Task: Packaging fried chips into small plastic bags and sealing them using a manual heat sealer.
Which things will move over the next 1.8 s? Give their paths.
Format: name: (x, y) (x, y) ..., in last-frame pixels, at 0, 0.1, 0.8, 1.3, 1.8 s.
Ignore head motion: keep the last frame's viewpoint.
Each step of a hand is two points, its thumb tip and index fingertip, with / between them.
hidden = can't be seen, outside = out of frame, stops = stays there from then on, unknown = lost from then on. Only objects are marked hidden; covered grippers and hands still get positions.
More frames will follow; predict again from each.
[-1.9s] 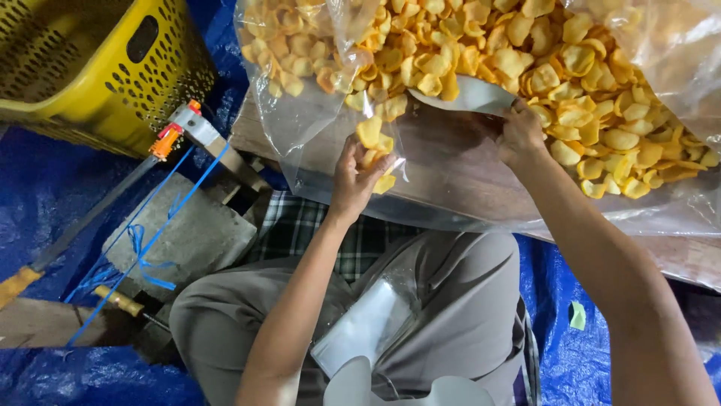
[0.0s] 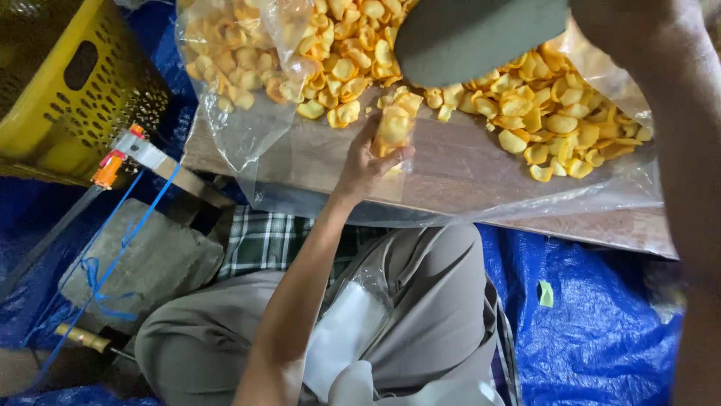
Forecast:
small clear plastic bag of chips: (393, 130) (392, 128) (388, 141) (362, 166) (242, 227)
white plastic scoop: hidden (488, 35) (435, 142) stops
left hand: (413, 153)/(396, 112) (413, 149)/(389, 102) (402, 149)/(390, 112) (354, 143)/(363, 128) (183, 196)/(200, 187)

